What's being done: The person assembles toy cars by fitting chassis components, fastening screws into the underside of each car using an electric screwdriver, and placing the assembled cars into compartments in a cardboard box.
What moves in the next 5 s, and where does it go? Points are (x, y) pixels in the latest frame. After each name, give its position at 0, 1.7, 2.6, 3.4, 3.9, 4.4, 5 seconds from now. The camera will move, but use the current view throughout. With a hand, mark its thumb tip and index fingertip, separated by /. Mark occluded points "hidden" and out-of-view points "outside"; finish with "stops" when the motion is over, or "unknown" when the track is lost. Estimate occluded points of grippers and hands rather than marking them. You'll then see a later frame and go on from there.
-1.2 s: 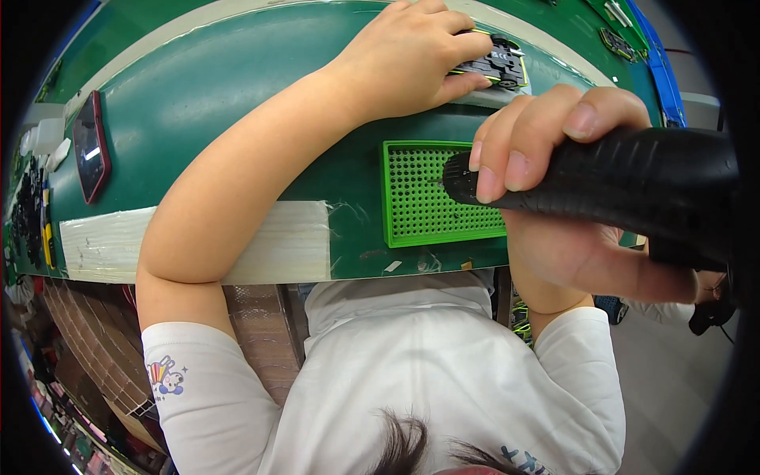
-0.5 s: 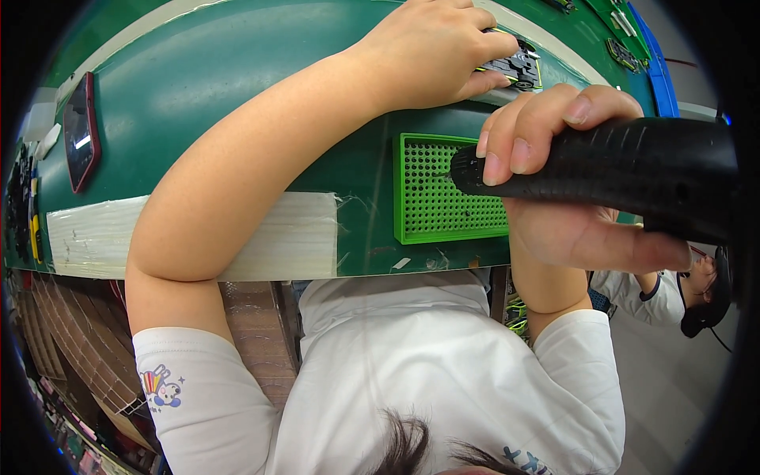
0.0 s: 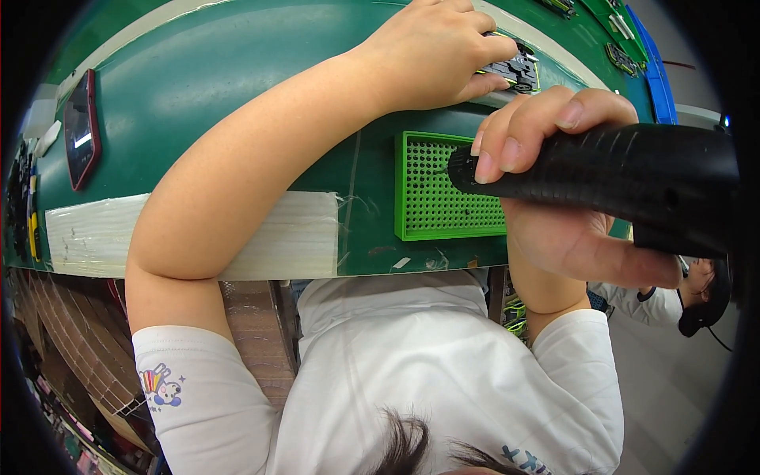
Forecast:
black electric screwdriver: (612, 176) (656, 48) (671, 107) (610, 169) (618, 176) (644, 154) outside
lime green and black toy car: hidden hidden (488, 66) (484, 66) (479, 63) (471, 48) (464, 60)

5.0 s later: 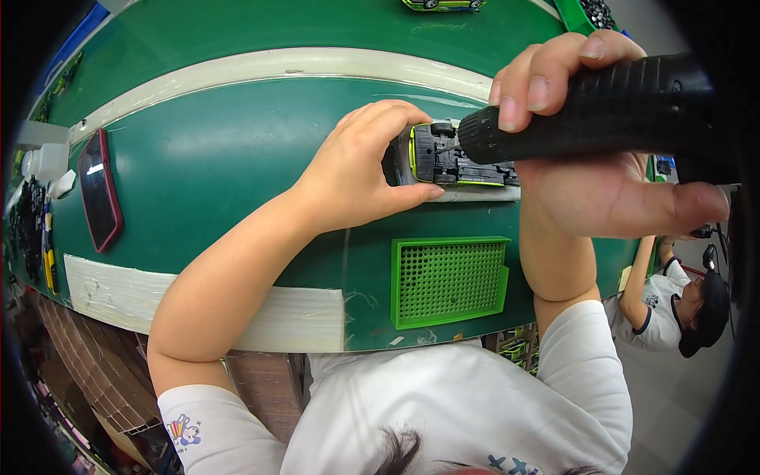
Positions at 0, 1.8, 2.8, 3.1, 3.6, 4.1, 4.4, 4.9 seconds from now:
black electric screwdriver: (600, 109) (708, 172) (698, 158) (694, 154) (685, 163) (688, 162) (670, 144) (701, 213)
lime green and black toy car: (463, 157) (185, 257) (240, 159) (284, 71) (191, 263) (287, 81) (276, 172) (406, 363)
left hand: (423, 190)/(426, 116) (206, 222)/(173, 180) (232, 143)/(211, 95) (288, 70)/(274, 32) (170, 308)/(151, 271) (291, 73)/(279, 31) (244, 146)/(242, 86) (196, 333)/(342, 178)

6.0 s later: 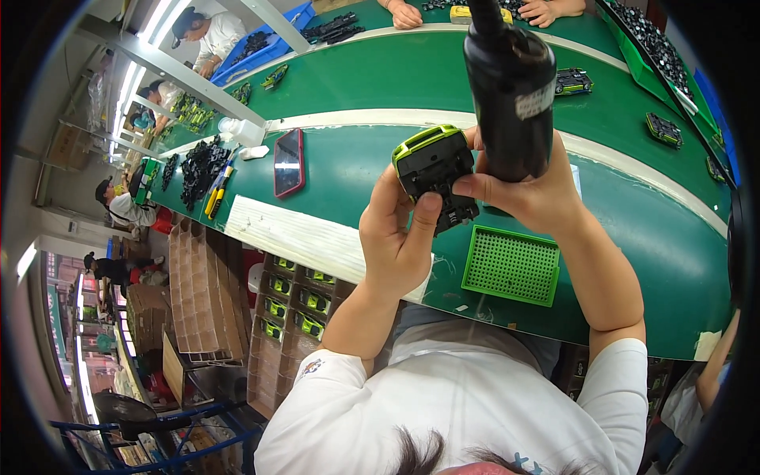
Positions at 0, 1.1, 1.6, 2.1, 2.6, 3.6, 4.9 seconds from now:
black electric screwdriver: (513, 107) hidden hidden hidden hidden (716, 185) (569, 143)
lime green and black toy car: (436, 178) (236, 329) (278, 355) (271, 354) hidden hidden hidden
lime green and black toy car: (568, 82) (568, 82) (568, 82) (568, 82) (568, 82) (524, 165) (525, 179)
left hand: (434, 197)/(417, 153) (220, 316)/(233, 303) (269, 340)/(256, 355) (235, 325)/(238, 332) (553, 92)/(550, 77) (507, 186)/(514, 152) (498, 172)/(499, 155)

